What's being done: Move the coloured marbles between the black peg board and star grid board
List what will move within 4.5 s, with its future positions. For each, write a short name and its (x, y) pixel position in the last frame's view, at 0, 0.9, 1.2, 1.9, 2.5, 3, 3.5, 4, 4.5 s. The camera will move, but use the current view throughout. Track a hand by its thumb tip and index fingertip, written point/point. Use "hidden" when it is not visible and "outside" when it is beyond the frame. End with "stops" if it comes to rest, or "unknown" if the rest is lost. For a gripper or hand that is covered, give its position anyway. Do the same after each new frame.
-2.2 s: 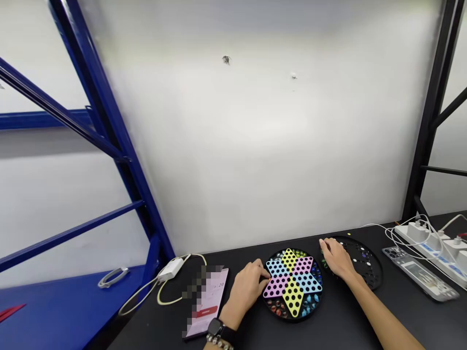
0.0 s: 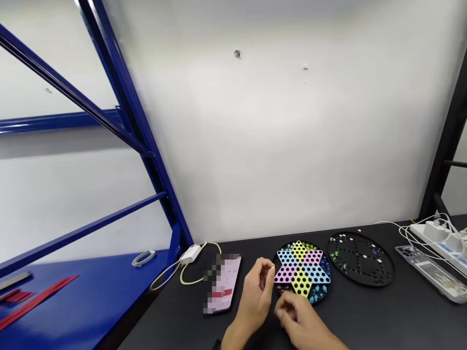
star grid board: (301, 270) (300, 272) (300, 284) (301, 285) (301, 287) (302, 294) (304, 288) (303, 289) (297, 283)
left hand: (273, 267)/(275, 274) (287, 257)/(287, 249) (283, 268)/(281, 262) (284, 257)/(283, 260) (283, 256)/(276, 269) (303, 238)/(301, 252) (310, 272)/(306, 253) (305, 273)/(297, 256) (281, 267)/(278, 262)
right hand: (276, 309)/(278, 315) (331, 251)/(332, 248) (317, 287)/(313, 261) (317, 283)/(313, 261) (317, 282)/(314, 263) (322, 242)/(309, 255) unknown

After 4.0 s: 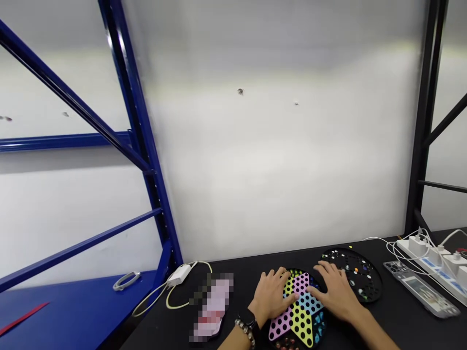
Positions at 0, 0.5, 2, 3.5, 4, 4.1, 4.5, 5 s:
left hand: (299, 291)/(291, 274) (275, 286)/(272, 281) (319, 278)/(317, 275) (282, 279)/(281, 285) (282, 277)/(280, 284) (282, 278)/(281, 284) (283, 278)/(277, 293) (282, 281)/(278, 292)
right hand: (311, 286)/(313, 269) (307, 282)/(305, 274) (315, 260)/(308, 270) (301, 303)/(301, 277) (301, 302)/(300, 278) stops

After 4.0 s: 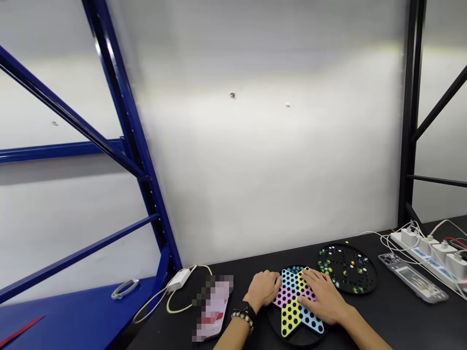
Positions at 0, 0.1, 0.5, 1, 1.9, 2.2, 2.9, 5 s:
star grid board: (298, 300) (298, 301) (299, 302) (299, 304) (298, 303) (298, 303) (300, 311) (300, 298)
left hand: (281, 276)/(279, 283) (281, 277)/(280, 282) (282, 276)/(277, 291) (281, 280)/(277, 290) (323, 286)/(323, 275) (319, 279)/(312, 251) (294, 299)/(279, 283) (305, 288)/(299, 267)
right hand: (300, 298)/(299, 276) (299, 298)/(298, 276) (300, 298)/(299, 277) (301, 299)/(299, 278) (315, 260)/(314, 272) (321, 257)/(319, 264) (304, 303)/(305, 286) (329, 251)/(336, 262)

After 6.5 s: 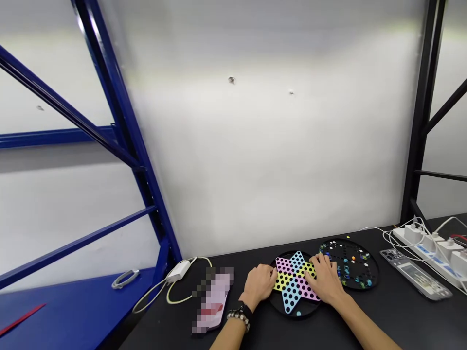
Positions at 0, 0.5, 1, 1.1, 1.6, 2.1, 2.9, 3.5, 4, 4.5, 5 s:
left hand: (275, 268)/(273, 281) (297, 253)/(296, 262) (300, 269)/(298, 254) (290, 271)/(288, 256) (294, 296)/(292, 270) (295, 296)/(294, 271) (290, 287)/(290, 270) stops
right hand: (308, 270)/(309, 267) (309, 249)/(301, 264) (332, 248)/(338, 260) (336, 252)/(338, 259) (296, 285)/(293, 272) (301, 286)/(296, 273) (344, 264)/(343, 262) (344, 250)/(344, 248) (348, 256)/(350, 257) (361, 251)/(362, 259) (362, 269)/(369, 276)

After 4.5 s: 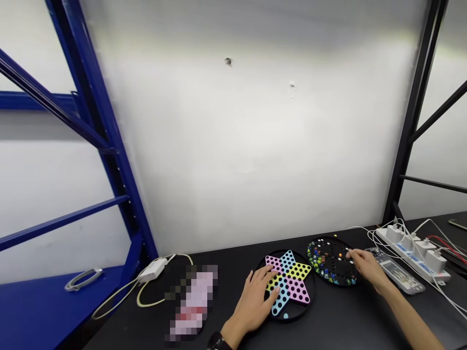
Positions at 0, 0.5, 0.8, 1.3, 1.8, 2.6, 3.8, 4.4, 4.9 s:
handful of light blue marbles: hidden hidden (362, 262) (336, 258) hidden hidden (309, 286) stops
right hand: (349, 251)/(350, 258) (350, 268)/(355, 275) (359, 248)/(354, 247) (334, 239)/(332, 250) (334, 279)/(343, 286) (292, 265)/(307, 279) (343, 264)/(340, 257) (341, 242)/(338, 247) (322, 265)/(321, 266)

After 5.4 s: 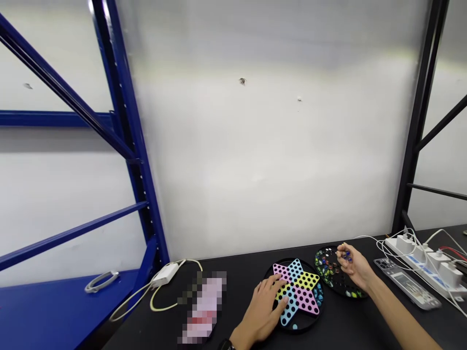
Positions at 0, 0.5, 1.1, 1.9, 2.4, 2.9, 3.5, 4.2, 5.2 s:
handful of dark blue marbles: (347, 256) hidden hidden hidden (308, 252) hidden hidden hidden hidden
left hand: (287, 298)/(288, 283) (286, 298)/(287, 284) (282, 294)/(287, 282) (284, 301)/(286, 284) (284, 301)/(286, 285) (284, 300)/(285, 281) (285, 300)/(289, 282) (268, 282)/(266, 264) (287, 297)/(283, 275)
right hand: (342, 244)/(338, 250) (323, 263)/(327, 268) (325, 261)/(322, 262) (316, 255)/(320, 258) (307, 246)/(307, 253) (298, 259)/(299, 264) (292, 273)/(288, 278) (339, 254)/(338, 250) (329, 265)/(327, 259)

